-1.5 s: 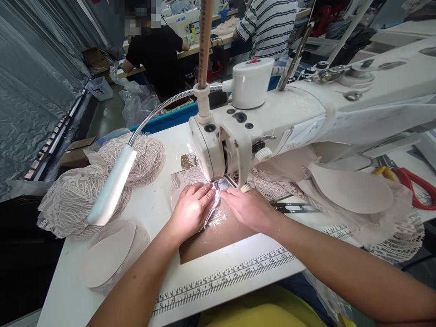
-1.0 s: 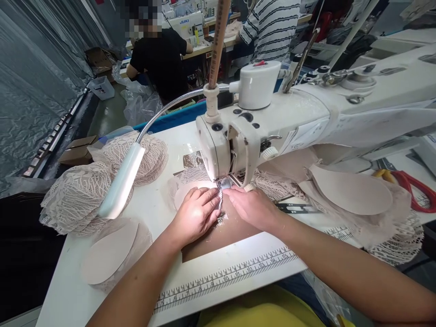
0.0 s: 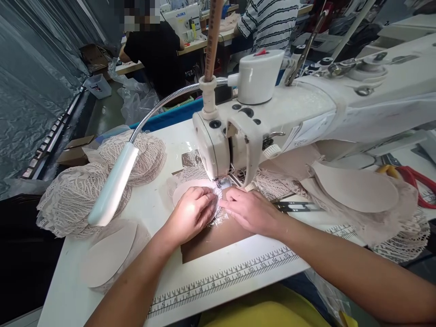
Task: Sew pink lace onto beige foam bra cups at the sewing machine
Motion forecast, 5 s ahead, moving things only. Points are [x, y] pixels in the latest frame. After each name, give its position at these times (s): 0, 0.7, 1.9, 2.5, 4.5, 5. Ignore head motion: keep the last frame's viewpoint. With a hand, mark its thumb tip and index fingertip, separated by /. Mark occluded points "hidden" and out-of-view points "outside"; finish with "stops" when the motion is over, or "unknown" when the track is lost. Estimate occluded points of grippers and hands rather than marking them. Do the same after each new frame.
beige foam bra cup with pink lace: [194, 193] [194, 191] [194, 192] [191, 187] [174, 186] [166, 183]
beige foam bra cup with pink lace: [112, 254] [112, 254] [112, 254] [112, 254] [112, 254] [124, 262]
left hand: [215, 206]/[220, 199] [220, 205]/[224, 193] [215, 206]/[222, 199] [216, 200]/[220, 191] [187, 201]/[184, 181] [101, 273]/[95, 283]
right hand: [229, 208]/[223, 207] [230, 204]/[225, 203] [233, 207]/[225, 207] [232, 198]/[224, 196] stops

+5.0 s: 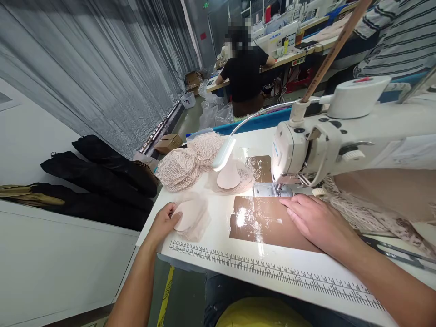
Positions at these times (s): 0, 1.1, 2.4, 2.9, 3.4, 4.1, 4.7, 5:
beige foam bra cup with pink lace: [189, 216] [281, 239] [258, 219] [259, 219] [256, 215] [255, 213] [255, 205] [255, 203]
left hand: [182, 211]/[177, 215] [285, 222]/[288, 210] [268, 211]/[276, 201] [274, 217]/[278, 205] [270, 208]/[278, 200] [270, 206]/[284, 200] [269, 203]/[284, 197] [270, 202]/[280, 195]
right hand: [292, 208]/[281, 202] [291, 210]/[287, 215] [302, 204]/[288, 202] [296, 211]/[285, 211] [296, 206]/[282, 202] stops

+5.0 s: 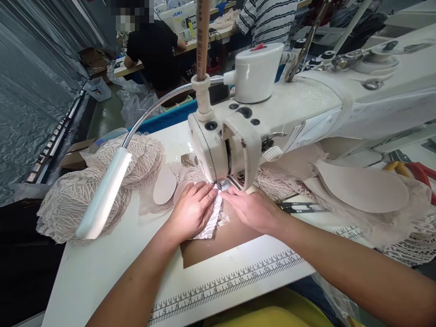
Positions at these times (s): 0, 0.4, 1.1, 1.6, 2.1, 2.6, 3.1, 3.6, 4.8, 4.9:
beige foam bra cup with pink lace: [201, 206] [196, 199] [195, 198] [196, 198] [195, 196] [194, 194] [194, 194] [194, 194] [194, 191] [193, 190]
left hand: [213, 206]/[219, 192] [218, 218]/[218, 202] [207, 209]/[206, 216] [217, 223]/[221, 204] [214, 218]/[219, 200] [213, 222]/[221, 213] [215, 224]/[226, 218] [217, 225]/[230, 218] [215, 207]/[221, 195] [215, 208]/[222, 196]
right hand: [233, 199]/[222, 198] [236, 198]/[225, 198] [235, 203]/[222, 201] [237, 203]/[226, 204] [237, 201]/[221, 195] [237, 213]/[221, 215] [239, 212]/[225, 216] [236, 213]/[224, 216] [238, 211]/[229, 214] [239, 209]/[228, 211]

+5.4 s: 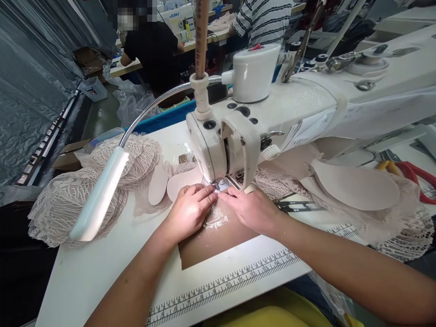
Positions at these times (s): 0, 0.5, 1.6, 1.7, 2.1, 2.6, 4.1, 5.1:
beige foam bra cup with pink lace: [189, 185] [187, 183] [199, 202] [199, 202] [199, 199] [198, 198] [188, 183] [191, 209]
left hand: [209, 204]/[219, 195] [208, 200]/[214, 189] [215, 215]/[220, 196] [213, 216]/[218, 197] [205, 216]/[209, 223] [212, 217]/[200, 226] [199, 201]/[211, 189] [197, 226]/[205, 228]
right hand: [234, 200]/[221, 196] [233, 199]/[222, 196] [231, 204]/[221, 202] [231, 203]/[221, 202] [231, 204]/[220, 203] [225, 206]/[228, 212] [223, 207]/[218, 201] [276, 207]/[265, 206]

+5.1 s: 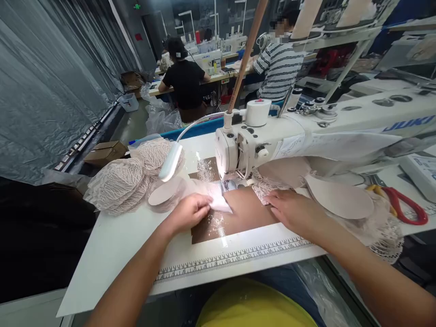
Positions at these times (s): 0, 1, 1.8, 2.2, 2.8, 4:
beige foam bra cup with pink lace: [206, 195] [213, 229] [213, 239] [213, 240] [221, 237] [215, 208]
small black thread snips: hidden [286, 204] [231, 208] [228, 207] [235, 207] [235, 201]
left hand: [210, 208]/[215, 212] [216, 206]/[216, 205] [221, 213]/[223, 213] [222, 214]/[222, 217] [206, 212]/[209, 207] [211, 182]/[214, 181]
right hand: [273, 204]/[265, 204] [292, 214]/[279, 207] [225, 213]/[219, 209] [225, 209]/[220, 208] [229, 210]/[227, 215] [238, 204]/[231, 201]

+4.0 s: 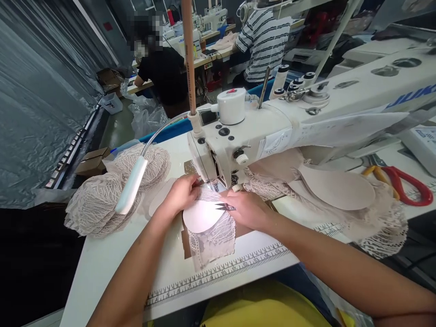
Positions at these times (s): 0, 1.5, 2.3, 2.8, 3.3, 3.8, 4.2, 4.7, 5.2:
beige foam bra cup with pink lace: [159, 196] [159, 196] [159, 196] [178, 216] [194, 244] [192, 252] [193, 258] [197, 257] [201, 257]
beige foam bra cup with pink lace: [206, 217] [201, 208] [206, 251] [221, 245] [233, 255] [226, 258] stops
small black thread snips: [225, 207] [223, 208] [226, 209] [231, 250] [213, 211] [207, 214] [210, 203] [207, 218] [213, 213]
left hand: [198, 189]/[202, 187] [206, 198]/[210, 192] [200, 244]/[205, 220] [173, 206]/[173, 198] [191, 221]/[191, 223] [202, 229]/[202, 210] [199, 225]/[200, 227] [202, 226]/[200, 231] [183, 243]/[187, 235]
right hand: [229, 209]/[222, 206] [229, 206]/[219, 200] [220, 210]/[213, 204] [241, 241]/[236, 250] [208, 223]/[203, 211] [201, 222]/[203, 225] [210, 209]/[203, 203] [203, 223]/[201, 222] [206, 220]/[215, 227]

